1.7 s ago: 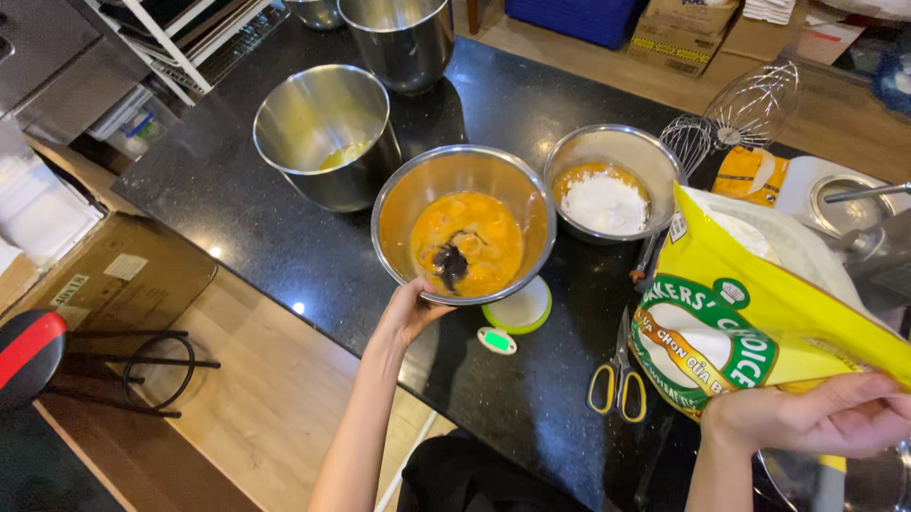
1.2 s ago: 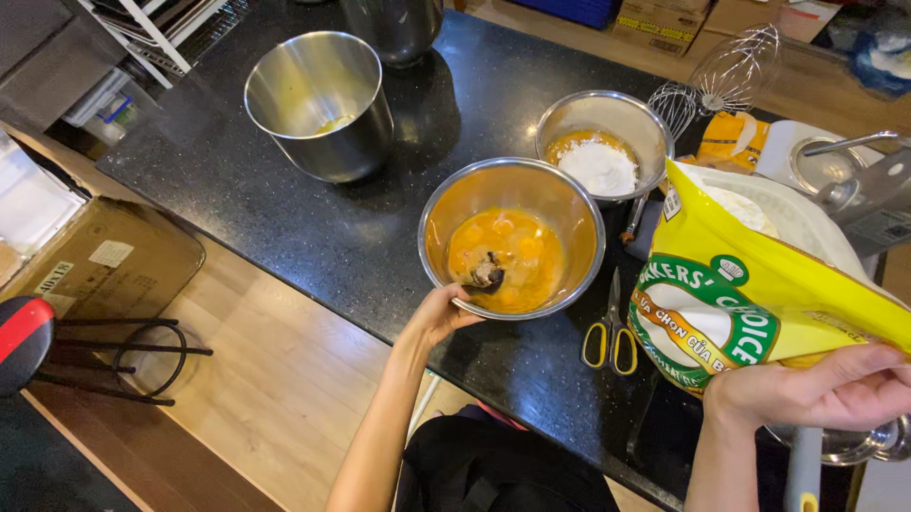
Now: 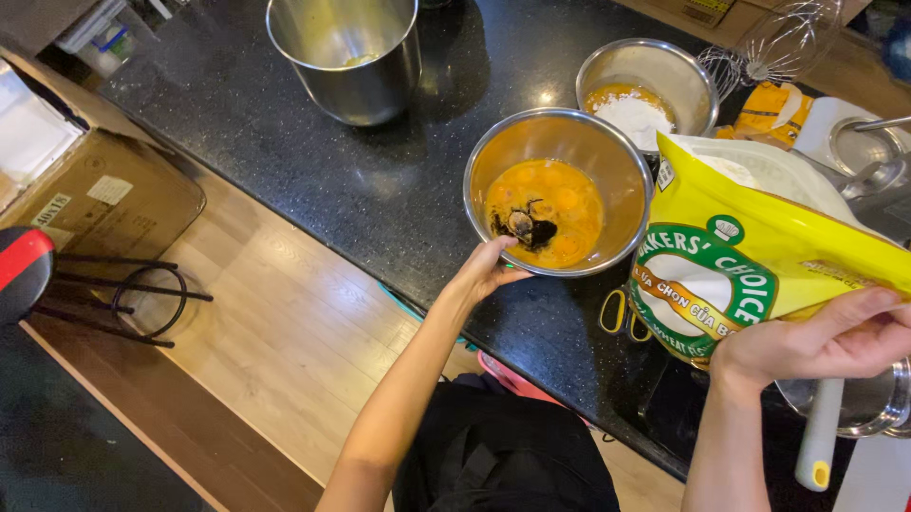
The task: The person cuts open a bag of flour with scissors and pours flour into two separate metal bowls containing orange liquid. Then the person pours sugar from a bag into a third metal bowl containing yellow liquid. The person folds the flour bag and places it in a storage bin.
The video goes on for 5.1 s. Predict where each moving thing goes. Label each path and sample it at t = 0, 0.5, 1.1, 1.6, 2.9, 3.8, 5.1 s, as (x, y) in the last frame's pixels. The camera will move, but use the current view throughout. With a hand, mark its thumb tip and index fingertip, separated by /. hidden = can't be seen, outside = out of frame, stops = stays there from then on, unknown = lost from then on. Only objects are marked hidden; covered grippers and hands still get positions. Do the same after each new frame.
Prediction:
yellow wheat flour bag: (747, 259) (740, 271) (746, 292) (724, 283) (678, 247) (687, 238) (686, 237)
left hand: (516, 234)/(524, 235) (537, 317)/(530, 281) (546, 310)/(529, 267) (681, 318)/(679, 276) (667, 252)/(689, 243) (673, 241)/(692, 229) (676, 241)/(691, 230)
right hand: (889, 304)/(865, 294) (865, 298)/(843, 293) (876, 319)/(855, 319) (837, 268)/(826, 279) (661, 145)/(676, 145) (659, 137)/(674, 138) (670, 131)/(686, 134)

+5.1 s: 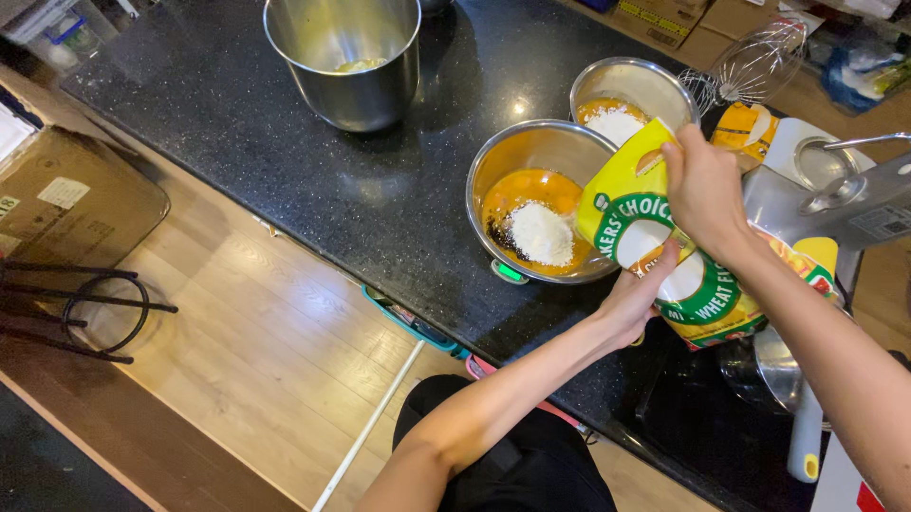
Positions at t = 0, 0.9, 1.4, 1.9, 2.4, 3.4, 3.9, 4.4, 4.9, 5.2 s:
right hand: (666, 146)/(680, 149) (663, 137)/(670, 144) (655, 143)/(668, 146) (658, 146)/(670, 148) (646, 158)/(660, 158) (669, 154)/(681, 163) (657, 156)/(671, 162) (680, 156)/(691, 166) (674, 159)/(685, 165) (667, 163)/(677, 167)

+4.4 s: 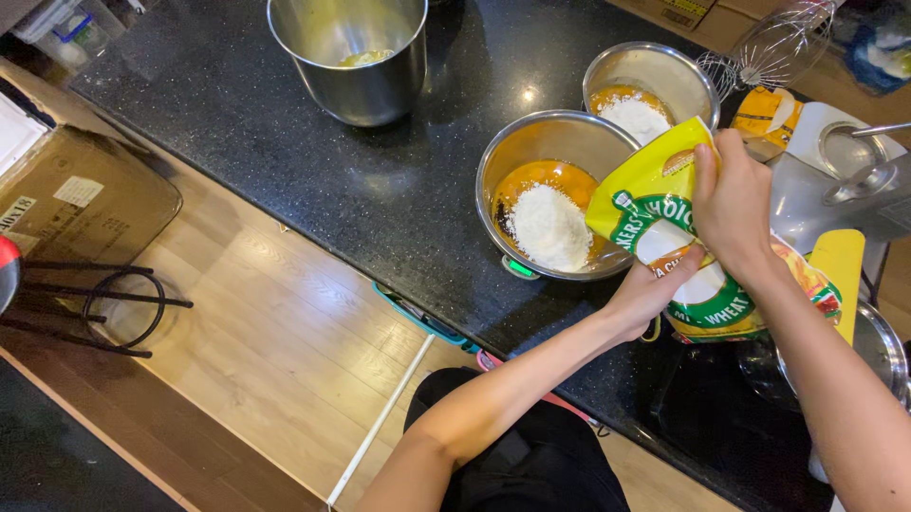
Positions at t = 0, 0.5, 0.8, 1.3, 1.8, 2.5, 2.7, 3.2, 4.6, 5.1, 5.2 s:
right hand: (699, 148)/(710, 158) (692, 152)/(703, 157) (684, 156)/(695, 159) (709, 146)/(717, 156) (703, 142)/(710, 151) (696, 146)/(706, 156) (698, 144)/(706, 154) (687, 150)/(696, 156) (686, 153)/(697, 161) (717, 148)/(722, 154) (719, 148)/(722, 153)

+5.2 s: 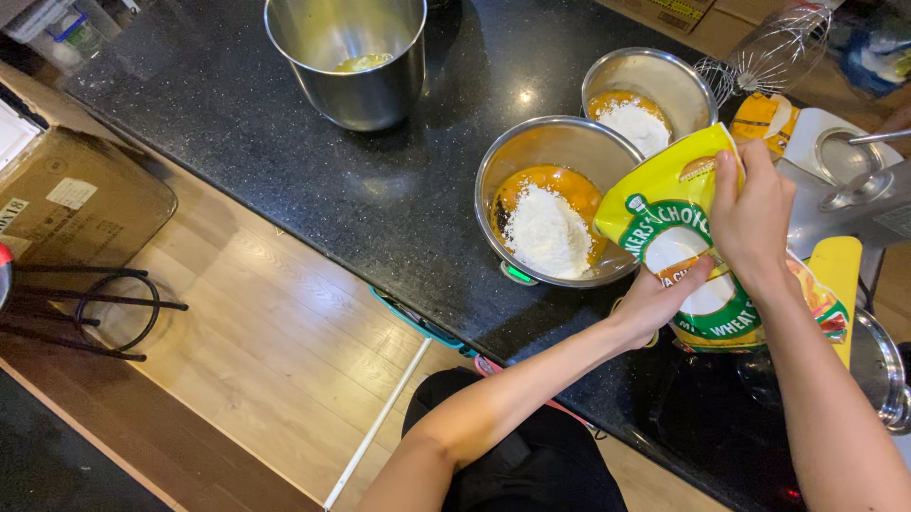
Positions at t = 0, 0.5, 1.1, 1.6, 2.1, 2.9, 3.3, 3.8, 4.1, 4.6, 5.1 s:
right hand: (723, 155)/(726, 160) (701, 152)/(710, 159) (705, 151)/(712, 162) (716, 149)/(722, 158) (714, 149)/(720, 163) (711, 159)/(719, 166) (727, 154)/(730, 161) (708, 158)/(718, 167) (704, 159)/(715, 167) (718, 153)/(724, 165) (731, 149)/(734, 154)

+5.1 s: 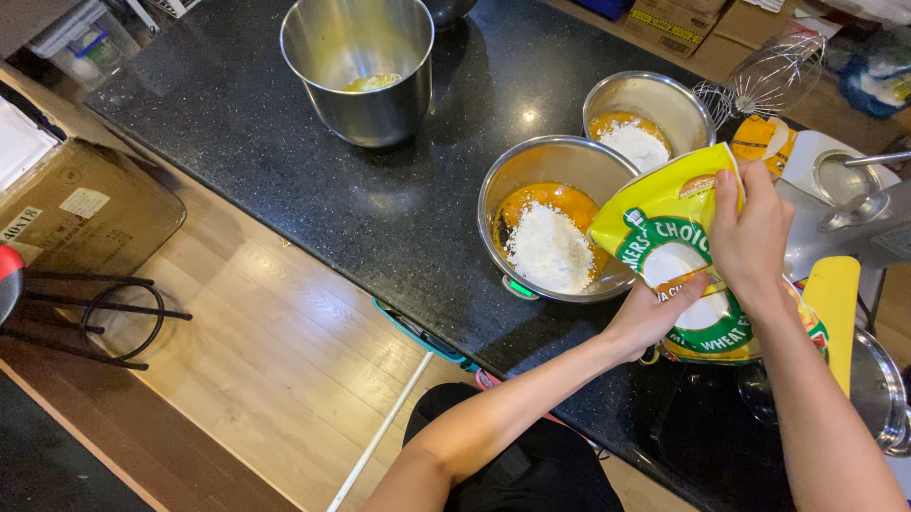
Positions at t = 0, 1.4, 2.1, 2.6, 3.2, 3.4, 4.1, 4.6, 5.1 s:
yellow wheat flour bag: (692, 256) (697, 256) (697, 253) (771, 215) (792, 125) (770, 130) (758, 132) stops
left hand: (702, 282)/(704, 264) (708, 282)/(703, 258) (709, 279)/(705, 256) (788, 260)/(738, 213) (801, 139)/(800, 123) (777, 137)/(778, 130) (769, 133)/(768, 130) (761, 135)/(759, 133) (762, 134)/(762, 130)
right hand: (723, 174)/(726, 179) (745, 172)/(744, 181) (744, 167)/(746, 182) (898, 144)/(870, 165) (863, 27)/(857, 46) (808, 33)/(810, 48) (775, 46)/(783, 54) (779, 43)/(784, 55) (771, 50)/(776, 60)

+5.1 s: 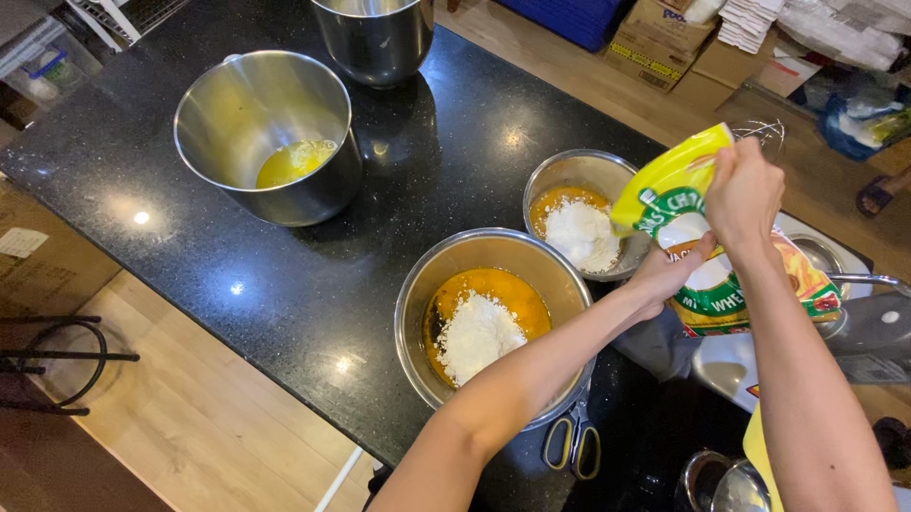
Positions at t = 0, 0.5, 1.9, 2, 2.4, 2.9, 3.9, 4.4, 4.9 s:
yellow wheat flour bag: (703, 235) (700, 238) (702, 242) (712, 250) (745, 288) (840, 330) (243, 348) (302, 331) (292, 313)
left hand: (711, 240)/(714, 231) (710, 242)/(709, 233) (718, 254)/(712, 242) (724, 269)/(703, 243) (734, 312)/(692, 242) (745, 266)/(718, 209) (126, 335)/(153, 291) (215, 320)/(226, 311) (187, 287)/(190, 282)
right hand: (720, 151)/(726, 161) (721, 154)/(727, 163) (750, 168)/(755, 176) (781, 186)/(782, 197) (855, 258)/(837, 271) outside (300, 301)/(289, 313) (361, 281)/(353, 284) (372, 270)/(374, 262)

